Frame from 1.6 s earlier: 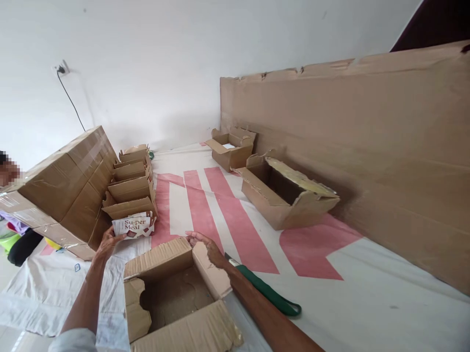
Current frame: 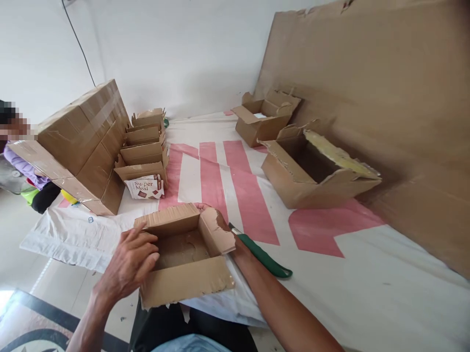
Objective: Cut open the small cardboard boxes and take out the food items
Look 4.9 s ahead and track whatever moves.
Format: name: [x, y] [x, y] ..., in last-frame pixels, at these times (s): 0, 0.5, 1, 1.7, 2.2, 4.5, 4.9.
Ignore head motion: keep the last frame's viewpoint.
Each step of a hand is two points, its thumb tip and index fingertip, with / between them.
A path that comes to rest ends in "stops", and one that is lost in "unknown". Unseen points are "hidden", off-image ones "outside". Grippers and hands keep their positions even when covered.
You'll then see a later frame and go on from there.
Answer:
small open cardboard box: [184, 254] [179, 253] [174, 251] [174, 251] [177, 256] stops
left hand: [154, 252]/[160, 257] [162, 256]/[152, 261] [138, 265]/[134, 251] [156, 282]/[145, 249] [154, 291]/[144, 261] [152, 294]/[141, 238] [146, 292]/[146, 255]

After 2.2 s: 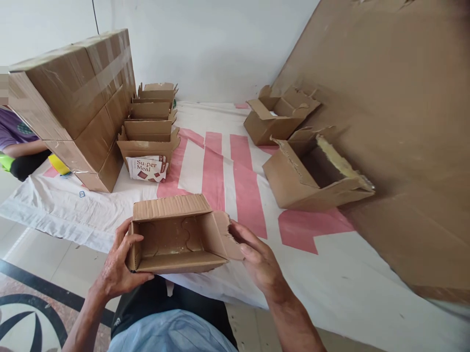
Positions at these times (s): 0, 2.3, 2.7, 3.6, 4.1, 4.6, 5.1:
small open cardboard box: [176, 239] [173, 242] [173, 240] [160, 221] [111, 169] [133, 178] [135, 183]
green utility knife: [262, 243] [262, 243] [262, 243] [243, 238] [237, 227] [237, 224] [294, 219]
left hand: [148, 269]/[142, 240] [149, 273]/[140, 218] [140, 270]/[145, 235] [130, 251]/[134, 221] [98, 207]/[80, 176] [120, 207]/[108, 181] [126, 205]/[112, 181]
right hand: [236, 240]/[222, 220] [232, 236]/[217, 220] [239, 249]/[219, 227] [243, 246]/[242, 237] [240, 235]/[239, 223] [238, 232]/[236, 222] [252, 226]/[247, 215]

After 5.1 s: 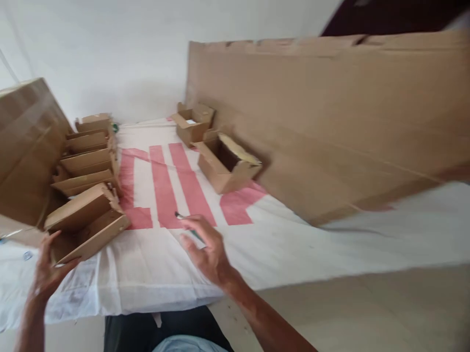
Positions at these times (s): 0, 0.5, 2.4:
left hand: [80, 255]/[61, 234] [82, 250]/[63, 230] [92, 235]/[91, 236]
right hand: [184, 236]/[178, 227] [166, 266]/[156, 255] [190, 230]/[188, 223]

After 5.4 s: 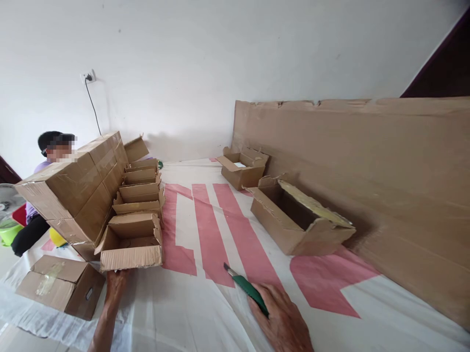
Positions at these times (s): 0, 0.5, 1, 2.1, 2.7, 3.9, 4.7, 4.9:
small open cardboard box: hidden [133, 242] hidden [142, 222] hidden [143, 217] stops
green utility knife: [248, 288] [248, 288] [248, 288] [248, 287] [249, 287] [249, 287] [273, 285] [273, 286]
right hand: [250, 296]/[249, 285] [250, 297]/[249, 286] [250, 297]/[248, 286] [251, 295]/[249, 285] [252, 294]/[250, 283] [253, 296]/[250, 285] [273, 296]/[275, 284] [273, 296]/[276, 284]

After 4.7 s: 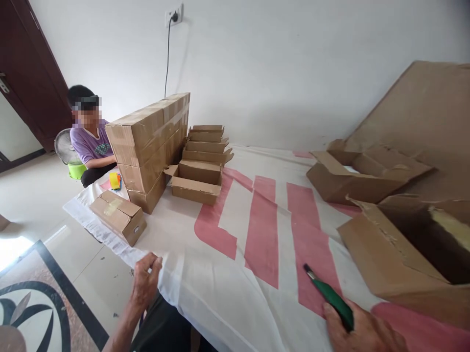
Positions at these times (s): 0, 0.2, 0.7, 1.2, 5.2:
green utility knife: [330, 296] [331, 297] [334, 299] [338, 304] hidden
small taped cardboard box: [118, 216] [118, 216] [121, 215] [159, 239] [209, 262]
left hand: [159, 256]/[158, 270] [126, 235]/[125, 235] [106, 205]/[99, 199] [139, 233]/[133, 220] [129, 181]/[127, 181]
right hand: [326, 304]/[331, 297] [326, 304]/[333, 297] [332, 306]/[341, 302] [333, 309]/[343, 303] unknown

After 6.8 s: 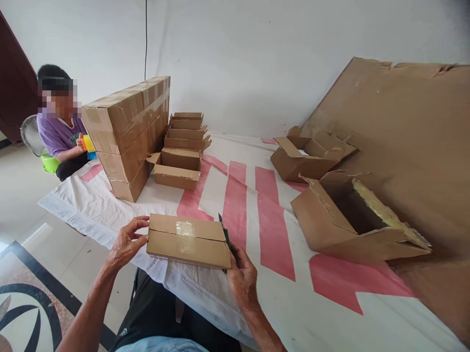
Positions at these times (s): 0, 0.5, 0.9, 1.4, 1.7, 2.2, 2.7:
green utility knife: [225, 236] [219, 234] [202, 227] [204, 226] [198, 224] [208, 225] [232, 230]
right hand: [225, 248]/[220, 241] [226, 235]/[218, 235] [205, 226]/[200, 232] [205, 225]/[201, 231] [198, 220]/[203, 231] [212, 223]/[218, 232] [237, 227]/[242, 234]

